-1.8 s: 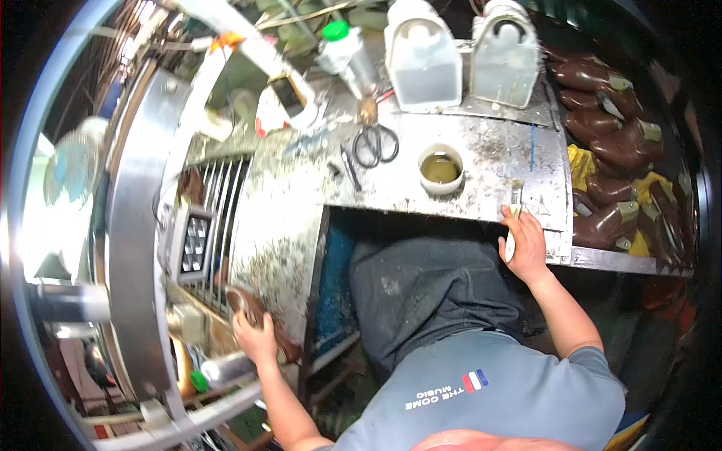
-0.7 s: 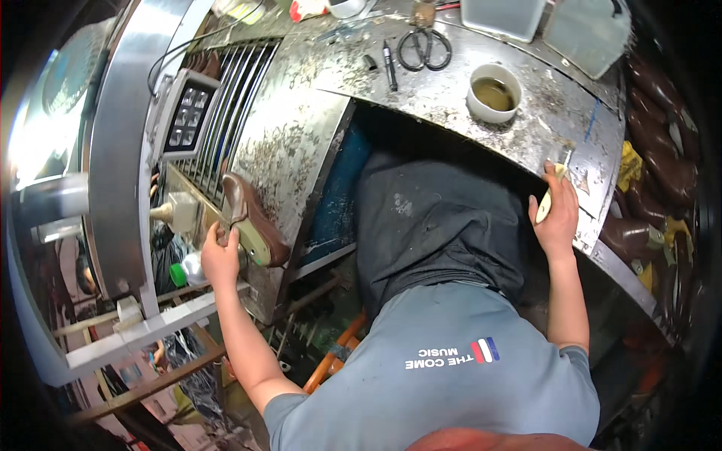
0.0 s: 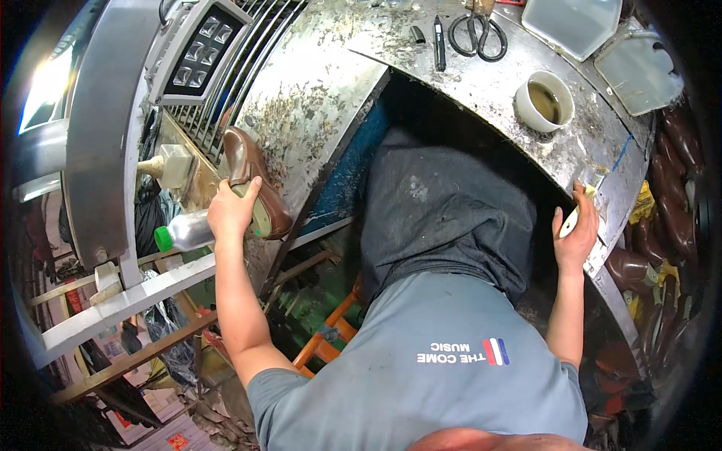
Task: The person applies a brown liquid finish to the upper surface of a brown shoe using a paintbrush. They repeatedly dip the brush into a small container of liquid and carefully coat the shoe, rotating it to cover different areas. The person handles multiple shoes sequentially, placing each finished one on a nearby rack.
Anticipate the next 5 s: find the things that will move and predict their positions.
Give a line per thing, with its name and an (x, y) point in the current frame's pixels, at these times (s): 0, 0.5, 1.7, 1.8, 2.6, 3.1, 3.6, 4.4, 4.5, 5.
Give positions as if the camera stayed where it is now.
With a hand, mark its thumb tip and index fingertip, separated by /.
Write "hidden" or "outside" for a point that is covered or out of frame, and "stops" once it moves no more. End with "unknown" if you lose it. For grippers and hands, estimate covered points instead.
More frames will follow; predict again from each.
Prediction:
paintbrush with cream handle: (580, 207) (578, 206) hidden hidden (691, 248) (606, 139) (560, 103) (577, 126) (582, 133) (545, 227)
brown leather shoe on green last: (255, 184) (251, 186) (278, 196) stops
brown leather shoe on green last: hidden hidden hidden hidden (575, 270) (400, 223) (380, 228) (404, 265) (400, 264) (403, 253)
left hand: (258, 179)/(224, 182) (246, 181)/(225, 183) (298, 198)/(291, 193) (308, 203)/(298, 195) (483, 274)/(519, 182) (362, 245)/(423, 199) (347, 256)/(393, 203) (390, 239)/(372, 228) (383, 245)/(374, 243) (359, 273)/(381, 271)

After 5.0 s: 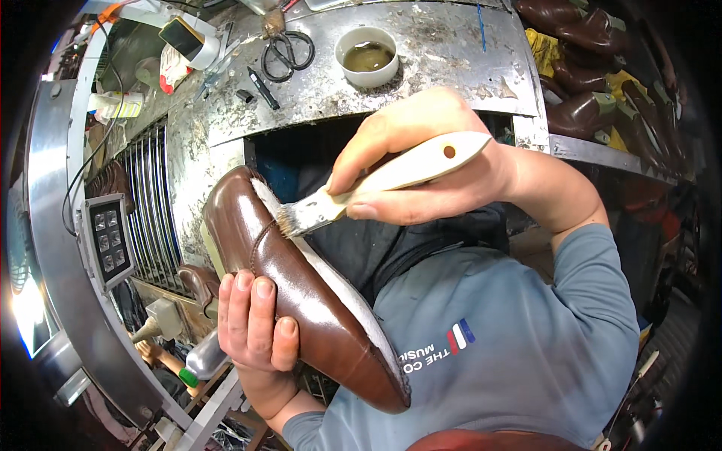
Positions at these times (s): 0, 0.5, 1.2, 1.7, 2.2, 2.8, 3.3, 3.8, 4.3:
paintbrush with cream handle: (378, 183) (375, 194) (459, 282) (441, 305) (381, 247) (388, 242) (393, 105) (382, 35) (362, 107)
brown leather shoe on green last: (305, 288) (303, 287) (294, 267) (295, 265) (285, 257) (306, 271) (314, 271) stops
left hand: (287, 323)/(286, 315) (284, 317)/(284, 312) (263, 252)/(237, 239) (296, 253)/(256, 224) (351, 323)/(314, 243) (268, 307)/(296, 244) (249, 292)/(283, 251) (248, 291)/(281, 252) (244, 283)/(278, 246)
right hand: (359, 212)/(342, 180) (349, 230)/(335, 208) (416, 307)/(408, 285) (403, 335)/(369, 310) (326, 270)/(289, 255) (358, 262)/(348, 251) (373, 130)/(362, 107) (370, 39)/(370, 27) (347, 133)/(336, 115)

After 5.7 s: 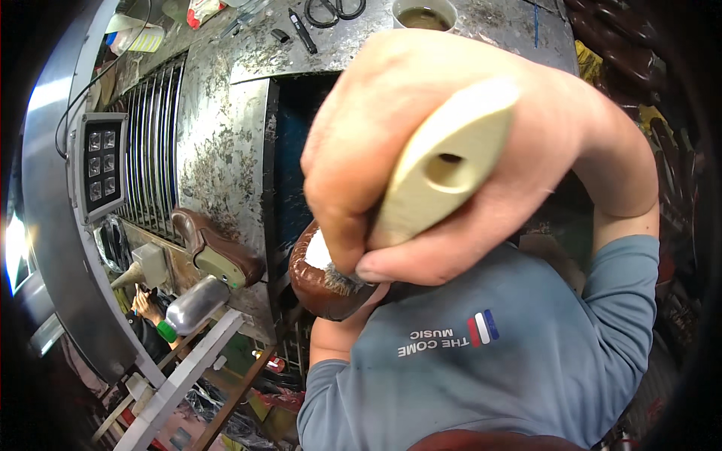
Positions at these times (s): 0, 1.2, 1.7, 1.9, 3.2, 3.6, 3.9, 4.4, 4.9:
paintbrush with cream handle: (412, 197) (463, 42) (517, 62) (520, 72) (622, 31) (615, 28) (606, 24) (549, 11) outside
brown leather shoe on green last: (329, 271) (304, 226) (220, 165) (185, 157) (161, 100) (154, 112) stops
brown leather shoe on green last: hidden hidden hidden hidden hidden hidden hidden (461, 204) (340, 217)
left hand: (338, 186)/(405, 182) (278, 197)/(342, 168) (207, 167)/(210, 160) (177, 161)/(168, 157) (185, 124)/(173, 119) (239, 186)/(218, 161) (287, 174)/(266, 146) (410, 281)/(440, 140) (342, 265)/(343, 193)
right hand: (365, 279)/(361, 259) (461, 42)/(447, 35) (530, 62)/(506, 50) (533, 71)/(512, 62) (611, 26)/(618, 18) unknown

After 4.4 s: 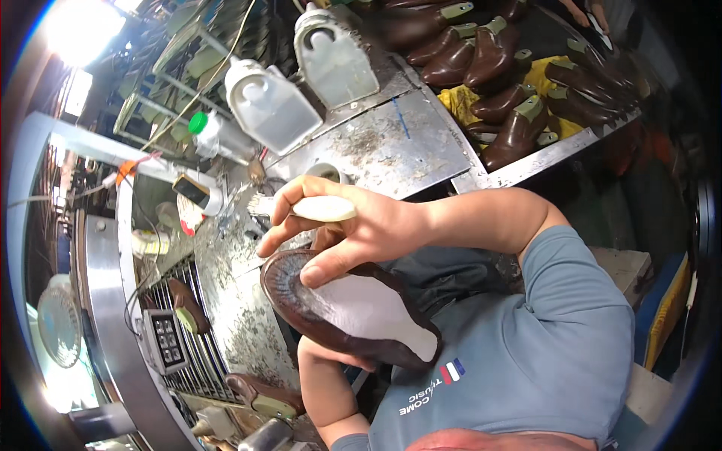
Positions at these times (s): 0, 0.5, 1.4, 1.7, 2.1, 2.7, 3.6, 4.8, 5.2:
paintbrush with cream handle: (307, 207) (323, 168) (333, 174) (335, 219) (318, 271) (348, 294) (345, 312) (305, 287) (329, 305)
brown leather shoe on green last: (350, 310) (343, 344) (329, 362) (315, 357) (312, 355) (308, 354) (311, 351) (310, 345) (315, 349)
left hand: (374, 362)/(349, 275) (355, 374)/(339, 327) (316, 349)/(285, 347) (309, 380)/(298, 368) (318, 396)/(296, 360) (296, 371)/(286, 359) (298, 345)/(260, 330) (320, 378)/(325, 347) (292, 368)/(315, 336)
right hand: (312, 277)/(279, 217) (316, 185)/(321, 171) (325, 178)/(321, 167) (332, 235)/(318, 225) (307, 299)/(295, 284) (337, 321)/(328, 312) (339, 339)/(322, 322) (291, 308)/(280, 301) (318, 324)/(310, 317)

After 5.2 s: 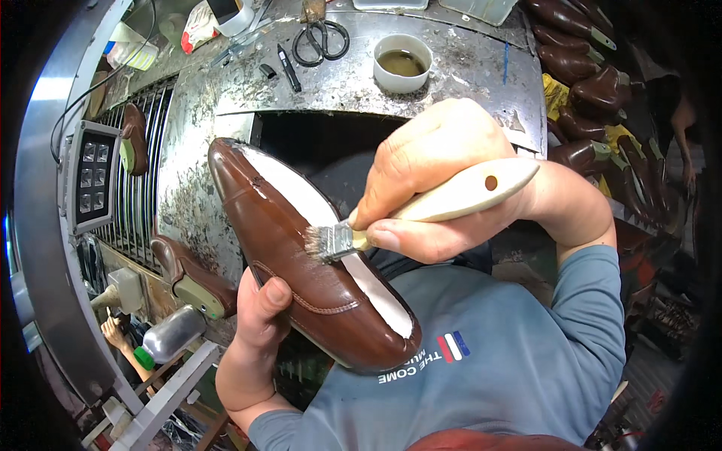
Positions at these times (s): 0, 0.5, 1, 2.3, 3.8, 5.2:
paintbrush with cream handle: (420, 211) (437, 120) (430, 49) (413, 203) (373, 211) (467, 134)
brown leather shoe on green last: (312, 257) (312, 257) (313, 257) (324, 247) (354, 291) (205, 204)
left hand: (276, 282)/(309, 234) (251, 264)/(292, 231) (244, 254)/(285, 227) (256, 253)/(289, 224) (375, 253)/(423, 251) (209, 203)/(203, 199)
right hand: (378, 232)/(372, 215) (414, 131)/(403, 113) (416, 56)/(416, 44) (377, 241)/(388, 235) (365, 253)/(357, 232) (490, 140)/(462, 122)

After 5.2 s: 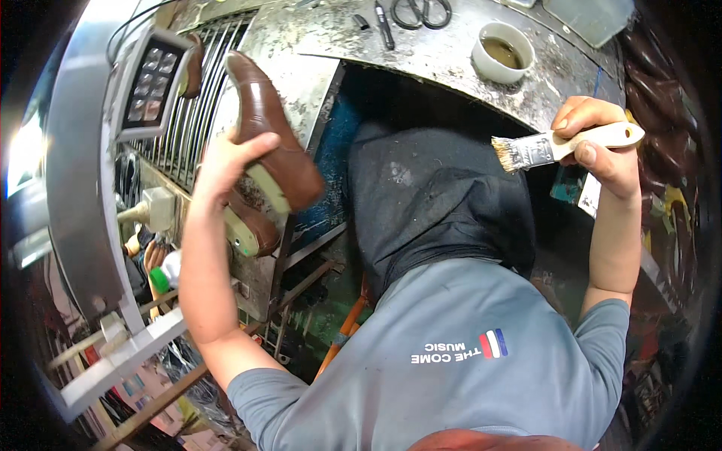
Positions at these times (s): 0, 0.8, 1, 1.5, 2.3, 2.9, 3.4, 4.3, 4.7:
paintbrush with cream handle: (564, 144) (555, 125) (542, 117) (563, 167) (573, 200) (660, 142) hidden (557, 45) (527, 36)
brown leather shoe on green last: (248, 225) (248, 225) (248, 225) (236, 207) (235, 234) stops
brown leather shoe on green last: (273, 135) (218, 63) (216, 64) (216, 57) stops
brown leather shoe on green last: (675, 153) (675, 153) (675, 153) (675, 153) (675, 153) (675, 153) hidden (377, 211) (364, 212)
left hand: (274, 136)/(266, 132) (212, 61)/(187, 65) (212, 68)/(184, 70) (231, 179)/(193, 168) (234, 215)/(199, 204) (381, 205)/(363, 173) (427, 195)/(416, 158) (359, 267)/(376, 196) (360, 261)/(358, 199)
right hand: (585, 158)/(560, 130) (560, 130)/(551, 122) (547, 124)/(538, 115) (574, 178)/(561, 159) (566, 216)/(559, 193) (658, 150)/(659, 136) unknown

